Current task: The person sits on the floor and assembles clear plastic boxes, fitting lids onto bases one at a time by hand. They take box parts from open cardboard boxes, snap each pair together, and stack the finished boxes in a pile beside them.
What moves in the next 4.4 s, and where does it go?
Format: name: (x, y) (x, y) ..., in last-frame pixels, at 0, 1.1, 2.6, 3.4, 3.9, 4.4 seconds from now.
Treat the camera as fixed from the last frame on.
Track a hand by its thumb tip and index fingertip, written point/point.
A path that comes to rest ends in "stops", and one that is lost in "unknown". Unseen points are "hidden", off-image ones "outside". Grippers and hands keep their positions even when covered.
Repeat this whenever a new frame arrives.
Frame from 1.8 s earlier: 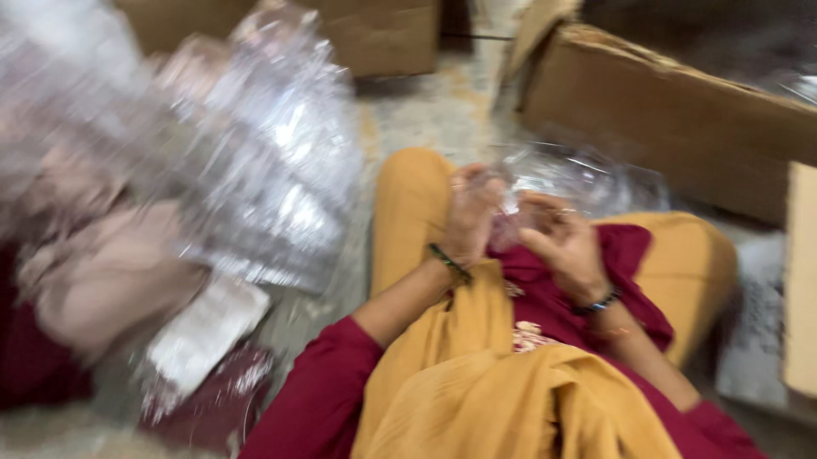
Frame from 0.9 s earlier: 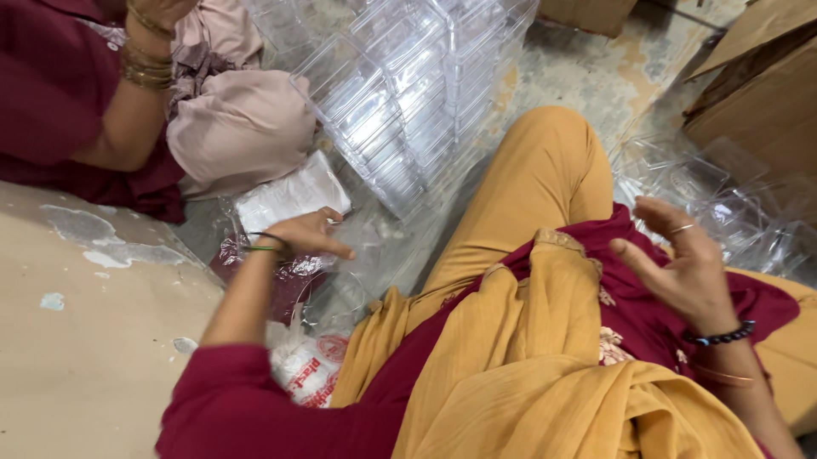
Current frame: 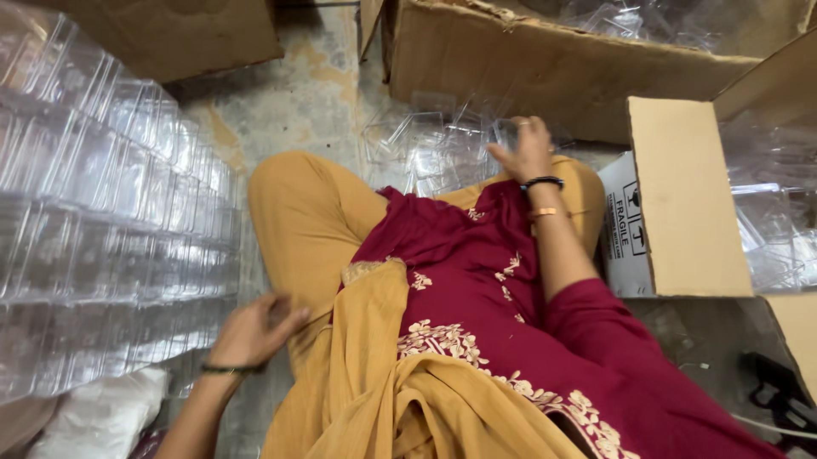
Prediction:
clear plastic box base: (511, 135) (422, 276) (397, 207) (396, 209) (391, 212) (234, 391)
clear plastic box lid: hidden (532, 200) (415, 195) (389, 198) (393, 203) (228, 381)
left hand: (304, 314)/(282, 302) (417, 294)/(419, 263) (400, 237)/(386, 155) (376, 190)/(355, 143) (351, 173)/(367, 177) (215, 401)/(219, 393)
right hand: (490, 147)/(513, 120) (528, 204)/(545, 177) (409, 241)/(432, 170) (409, 222)/(412, 180) (407, 232)/(410, 186) (394, 234)/(383, 196)

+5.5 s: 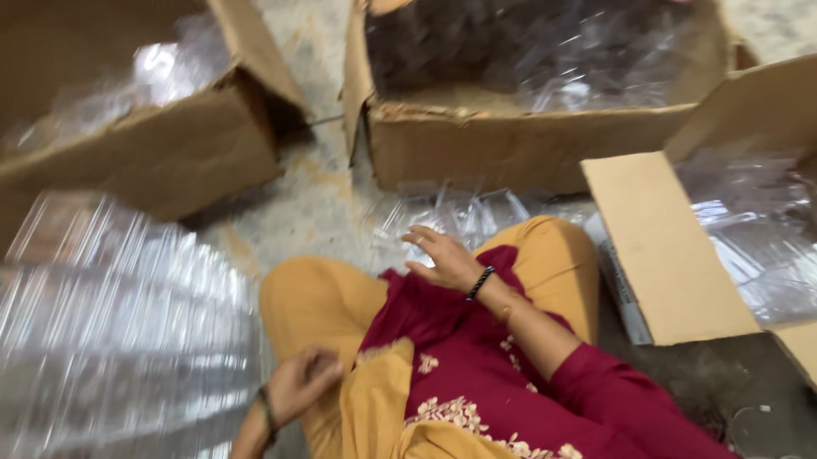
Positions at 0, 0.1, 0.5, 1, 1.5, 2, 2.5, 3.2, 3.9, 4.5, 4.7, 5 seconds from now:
handful of clear plastic box parts: hidden hidden hidden hidden hidden (506, 56) (492, 13) (421, 259) (433, 242) stops
left hand: (336, 369)/(332, 358) (365, 290)/(365, 277) (382, 195)/(381, 204) (375, 219)/(373, 223) (379, 244)/(378, 243) (386, 234)/(384, 235) (388, 212)/(388, 213) (414, 224)/(421, 238) (422, 243)/(427, 249) stops
right hand: (408, 264)/(404, 237) (402, 246)/(399, 217) (526, 15)/outside (502, 74)/(499, 68) (504, 73)/(502, 60) (495, 78)/(485, 69) (470, 61)/(462, 47) (449, 177)/(446, 166) (543, 68)/(580, 10) (535, 68)/(581, 2) (537, 66)/(577, 5) (530, 71)/(584, 4)

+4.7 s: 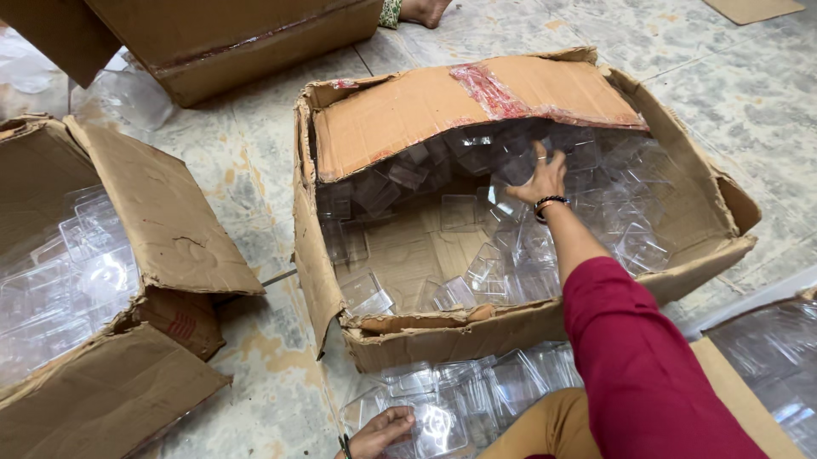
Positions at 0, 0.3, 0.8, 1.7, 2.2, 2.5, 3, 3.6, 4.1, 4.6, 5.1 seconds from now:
handful of clear plastic box parts: (518, 166) (513, 171) (514, 184) (540, 205) outside outside stops
handful of clear plastic box parts: hidden hidden hidden hidden hidden hidden (549, 218) (513, 230) (510, 196) outside outside
left hand: (415, 414)/(419, 410) (411, 414)/(415, 409) (412, 412)/(416, 409) (417, 394)/(419, 387) (403, 381)/(416, 385) (410, 397)/(416, 392) (418, 420)/(417, 413) (413, 430)/(415, 423) (404, 407)/(412, 404) (401, 391)/(418, 397) (417, 409)/(422, 408)
right hand: (504, 191)/(535, 133) (498, 196)/(541, 131) (505, 200)/(540, 137) (540, 214)/(588, 158) outside (528, 305)/(526, 277) (540, 234)/(563, 189) (513, 243)/(510, 222) (521, 201)/(522, 180) (482, 282)/(482, 265) (524, 269)/(502, 257)

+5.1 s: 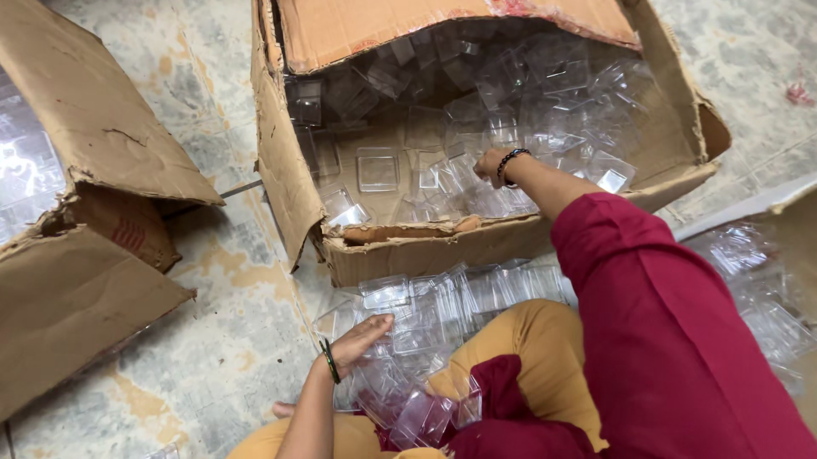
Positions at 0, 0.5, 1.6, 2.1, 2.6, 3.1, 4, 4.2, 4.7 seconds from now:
handful of clear plastic box parts: (475, 179) (470, 171) (447, 180) (280, 310) (276, 367) (284, 347) stops
left hand: (388, 320)/(391, 320) (390, 326)/(391, 324) (390, 300)/(394, 308) (137, 331)/(186, 304) (268, 307)/(242, 301) (282, 291)/(222, 294) (301, 351)/(315, 337) (316, 347)/(328, 335) (389, 416)/(346, 355)
right hand: (497, 192)/(476, 179) (473, 181)/(461, 152) (453, 177)/(444, 169) (291, 356)/(287, 348) (275, 361)/(257, 336) (456, 294)/(468, 285) (531, 245)/(527, 250) (488, 272)/(514, 258) (408, 442)/(415, 428)

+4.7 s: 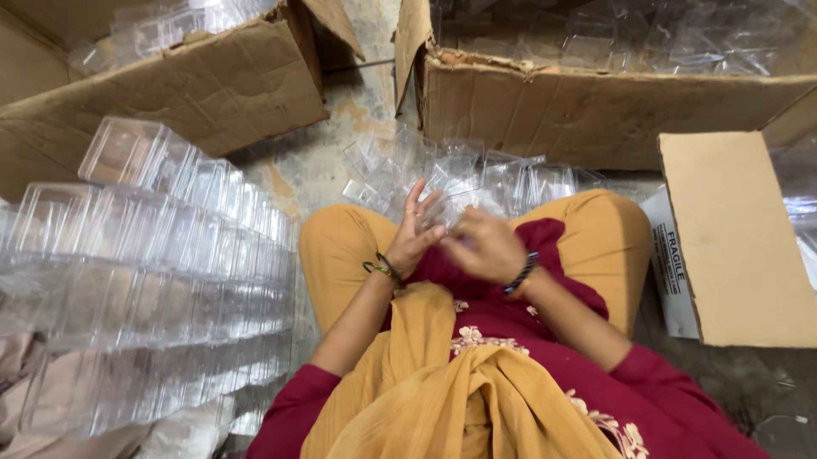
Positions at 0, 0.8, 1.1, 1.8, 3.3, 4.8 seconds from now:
clear plastic box base: (437, 214) (429, 266) (422, 266) (422, 254) (312, 403) hidden
clear plastic box lid: (460, 223) (456, 262) (445, 259) (421, 245) (307, 394) hidden
left hand: (438, 227)/(420, 183) (429, 269)/(424, 226) (430, 275)/(415, 214) (413, 239)/(409, 207) (304, 403)/(310, 411) (282, 416)/(274, 440)
right hand: (446, 244)/(455, 240) (450, 286)/(460, 233) (449, 294)/(453, 240) (445, 292)/(438, 233) (454, 279)/(451, 272) (477, 322)/(477, 327)

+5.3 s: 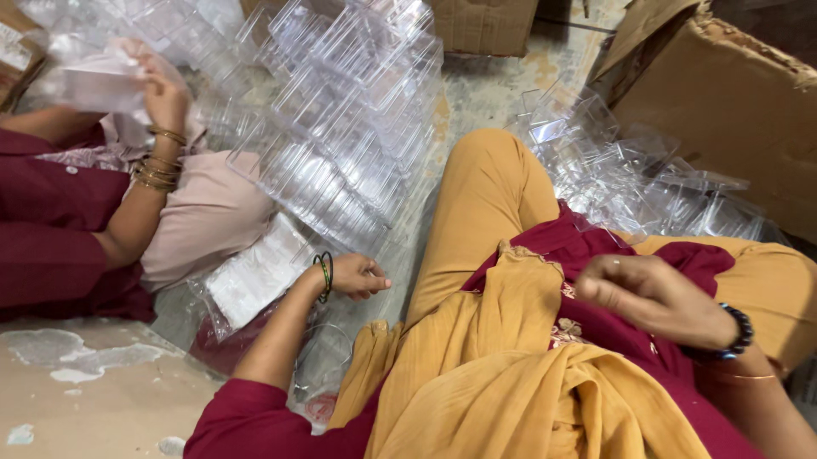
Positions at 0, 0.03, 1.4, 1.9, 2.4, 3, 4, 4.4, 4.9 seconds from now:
left hand: (390, 283)/(379, 285) (392, 284)/(381, 281) (596, 264)/(603, 270) (510, 178)/(513, 173) (511, 217)/(512, 215) (513, 231)/(515, 228) (508, 238)/(509, 236) (486, 210)/(487, 208) (541, 200)/(541, 187)
right hand: (584, 291)/(575, 295) (581, 303)/(569, 299) (667, 300)/(666, 259) (785, 436)/(752, 408) outside outside outside (694, 404)/(671, 399) (601, 233)/(608, 235)

